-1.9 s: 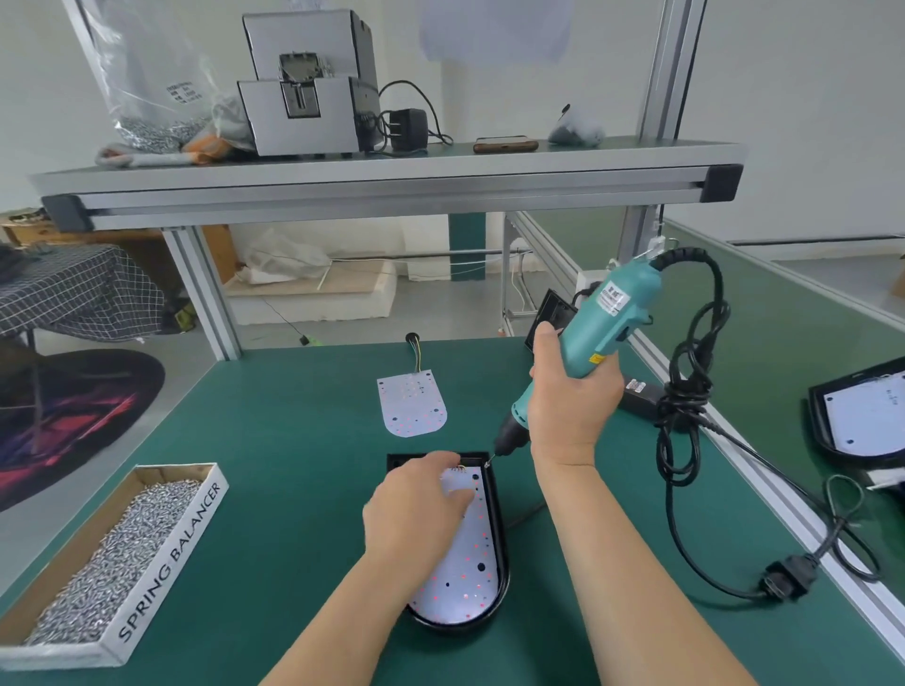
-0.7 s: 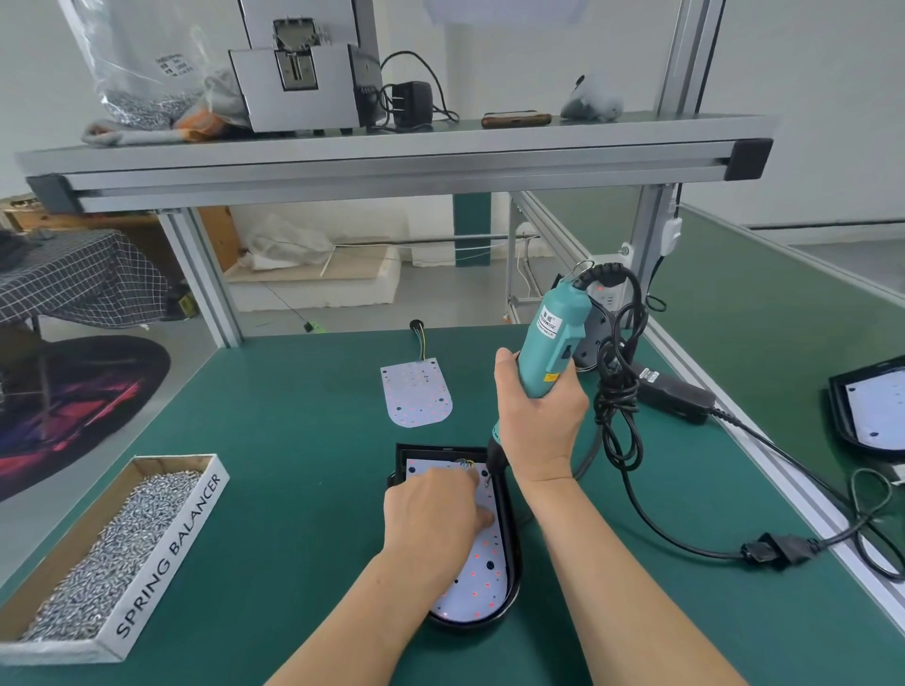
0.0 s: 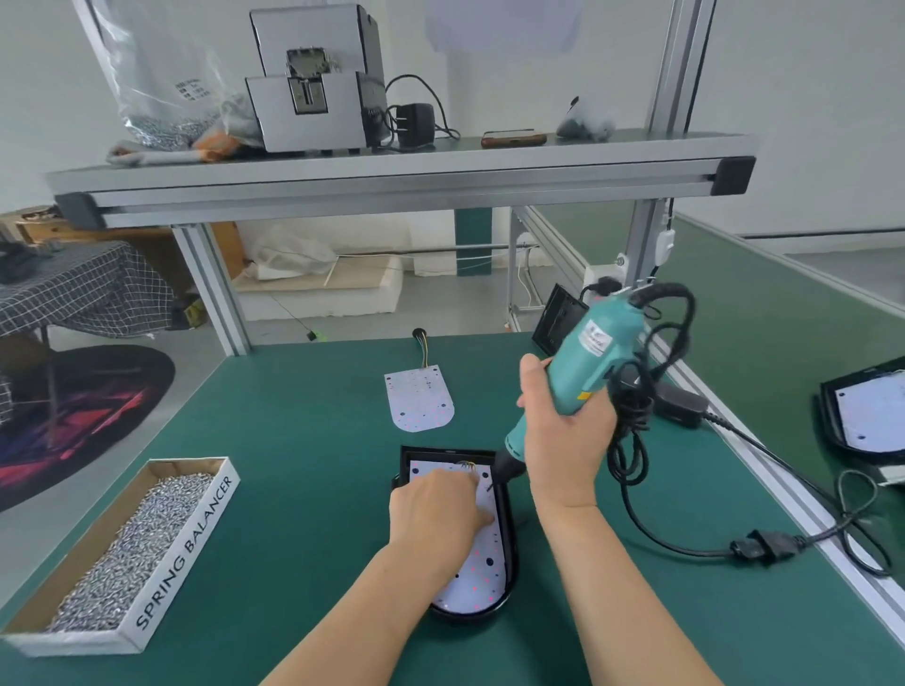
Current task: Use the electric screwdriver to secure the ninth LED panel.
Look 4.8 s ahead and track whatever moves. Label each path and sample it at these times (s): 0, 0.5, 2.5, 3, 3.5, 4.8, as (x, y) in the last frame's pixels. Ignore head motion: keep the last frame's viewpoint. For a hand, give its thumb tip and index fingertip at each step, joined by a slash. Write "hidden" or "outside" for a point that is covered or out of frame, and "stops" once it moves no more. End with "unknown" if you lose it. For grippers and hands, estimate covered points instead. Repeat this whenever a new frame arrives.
teal electric screwdriver: (570, 379) (656, 457) (705, 470) (702, 469) (699, 468) (530, 434)
left hand: (479, 496)/(464, 497) (442, 521)/(461, 488) (493, 550)/(506, 543) (494, 540)/(507, 534) (503, 538)/(511, 514) (445, 524)/(430, 533)
right hand: (533, 359)/(535, 379) (663, 409)/(649, 433) (698, 418)/(679, 439) unknown

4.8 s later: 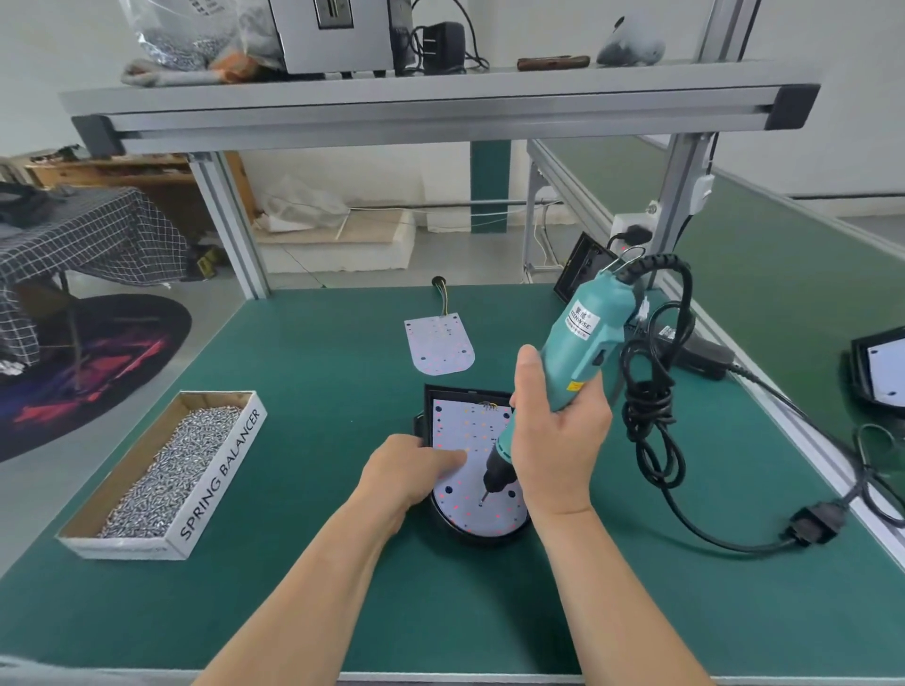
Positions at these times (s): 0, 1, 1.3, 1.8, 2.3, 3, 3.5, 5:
teal electric screwdriver: (561, 368) (563, 387) (613, 338) (672, 373) (696, 374) (706, 367) (704, 368) (513, 306)
left hand: (469, 456)/(452, 467) (466, 456)/(444, 464) (464, 432)/(426, 471) (408, 416)/(425, 407) (475, 424)/(491, 422) (490, 439)/(496, 426) (484, 437)/(509, 388) (458, 433)/(456, 447)
right hand: (528, 349)/(534, 377) (522, 369)/(516, 397) (582, 303)/(570, 337) (673, 328)/(666, 345) (686, 329)/(681, 346) (693, 330)/(699, 341) (694, 328)/(698, 340) (472, 291)/(489, 305)

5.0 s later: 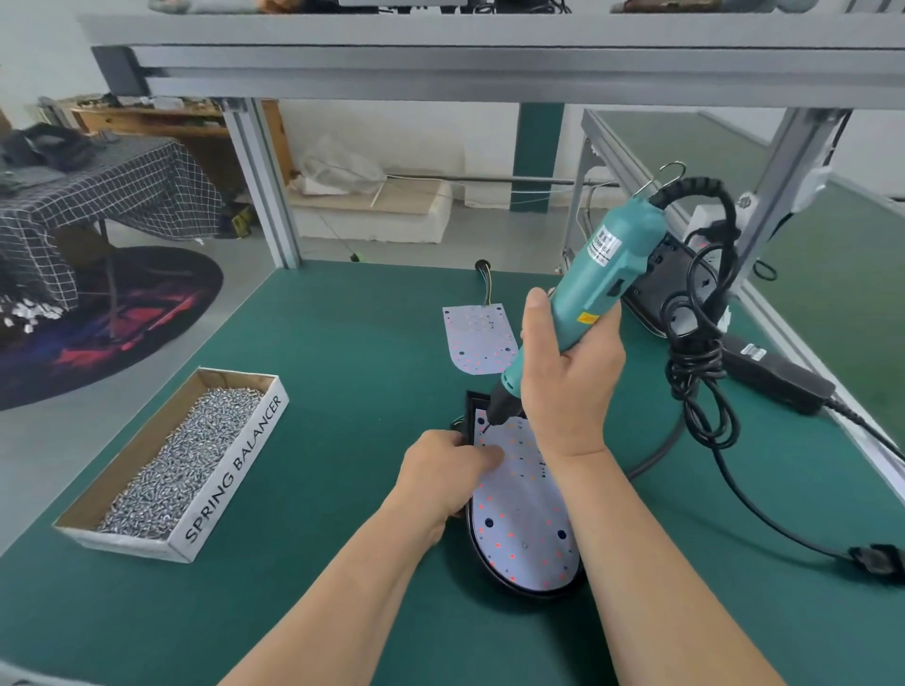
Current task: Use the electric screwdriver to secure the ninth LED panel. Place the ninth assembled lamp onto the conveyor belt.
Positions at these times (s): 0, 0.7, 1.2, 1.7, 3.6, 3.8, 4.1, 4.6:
teal electric screwdriver: (575, 307) (553, 309) (833, 311) (760, 492) (799, 463) stops
assembled lamp with white LED panel: (519, 495) (516, 499) (521, 499) (548, 478) hidden hidden hidden outside
left hand: (503, 455)/(495, 464) (501, 457)/(494, 464) (500, 457)/(483, 472) (525, 442)/(531, 438) unknown
right hand: (540, 293)/(557, 310) (514, 299)/(532, 318) (789, 271)/(801, 293) (752, 436)/(816, 408) unknown

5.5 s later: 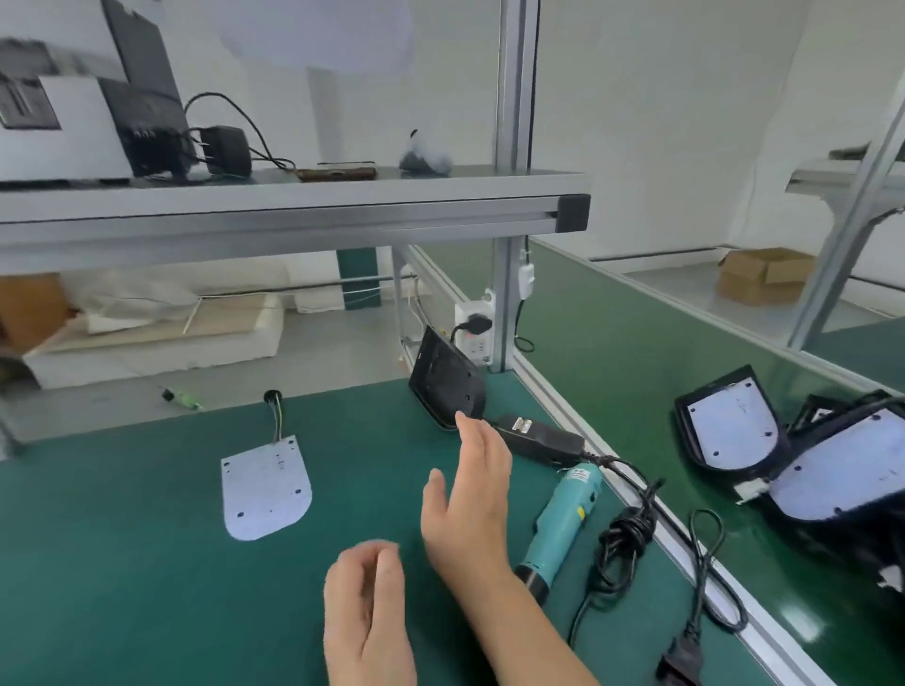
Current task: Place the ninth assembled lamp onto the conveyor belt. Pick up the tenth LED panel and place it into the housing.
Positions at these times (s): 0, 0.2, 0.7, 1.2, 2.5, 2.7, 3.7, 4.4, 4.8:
white LED panel with cable: (266, 488) (266, 488) (266, 488) (266, 488) (259, 529) (213, 580) outside outside outside
black lamp housing: (447, 379) (447, 379) (435, 381) (405, 496) (402, 493) (397, 498) outside stops
left hand: (394, 549)/(405, 540) (445, 401)/(469, 404) (504, 417)/(474, 420) (430, 574)/(418, 592) (236, 444)/(256, 436) (172, 480)/(198, 466) outside outside/(193, 668) outside
right hand: (440, 472)/(460, 414) (490, 452)/(505, 411) (521, 451)/(536, 417) (437, 511)/(440, 456) (424, 504)/(419, 466) (425, 509)/(418, 473) (217, 668)/(267, 530) (178, 672)/outside (266, 650)/(207, 575)

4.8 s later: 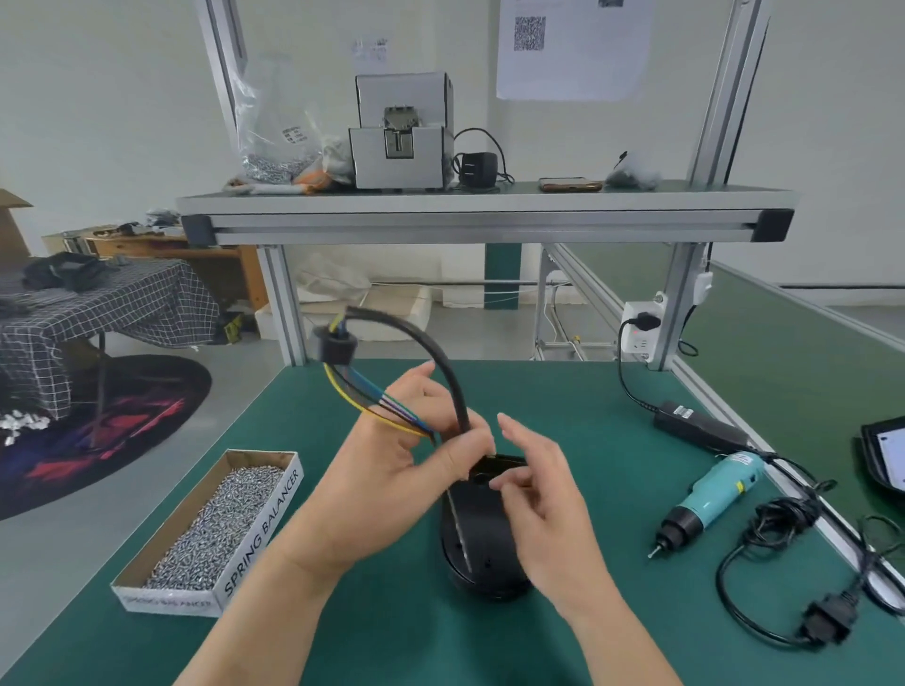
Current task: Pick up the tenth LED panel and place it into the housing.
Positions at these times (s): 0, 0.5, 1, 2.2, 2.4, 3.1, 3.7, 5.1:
white LED panel with cable: (455, 516) (382, 493) (383, 536) (399, 531) (387, 530) (370, 512) (391, 535) hidden
black lamp housing: (488, 530) (488, 530) (488, 530) (506, 495) (493, 490) (480, 507) (500, 490) (507, 527)
left hand: (485, 428)/(485, 445) (411, 324)/(433, 360) (451, 456)/(415, 469) (490, 417)/(460, 438) (475, 414)/(444, 435) (467, 421)/(481, 393) (469, 413)/(478, 410) (460, 472)/(477, 476)
right hand: (514, 485)/(497, 423) (530, 438)/(510, 429) (578, 431)/(560, 441) (592, 405)/(535, 391) (550, 436)/(517, 422) (559, 337)/(541, 324) (527, 414)/(512, 420) (539, 443)/(547, 459)

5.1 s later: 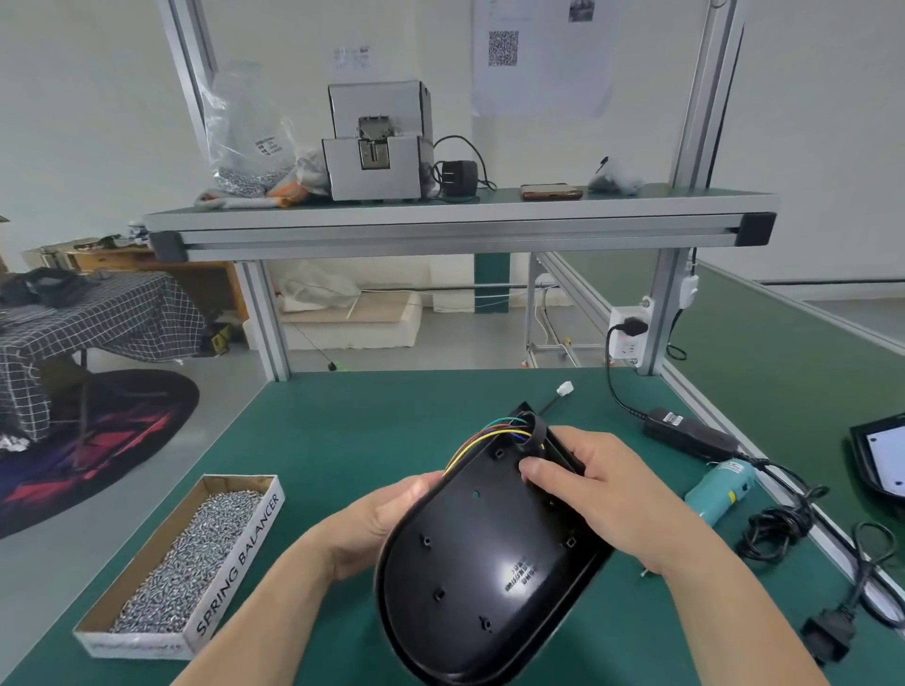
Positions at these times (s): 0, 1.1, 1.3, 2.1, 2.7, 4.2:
white LED panel with cable: hidden (486, 546) (475, 560) (473, 580) (493, 577) (510, 591)
black lamp housing: (492, 554) (463, 553) (456, 567) (455, 567) (473, 554) (476, 582)
left hand: (442, 495)/(462, 497) (456, 526)/(453, 526) (446, 535)/(432, 544) (439, 557)/(421, 573) (461, 553)/(452, 565) (480, 569)/(462, 583)
right hand: (522, 465)/(531, 481) (505, 479)/(537, 495) (506, 508)/(496, 421) (506, 502)/(507, 466) (519, 495)/(534, 491) (536, 518)/(550, 519)

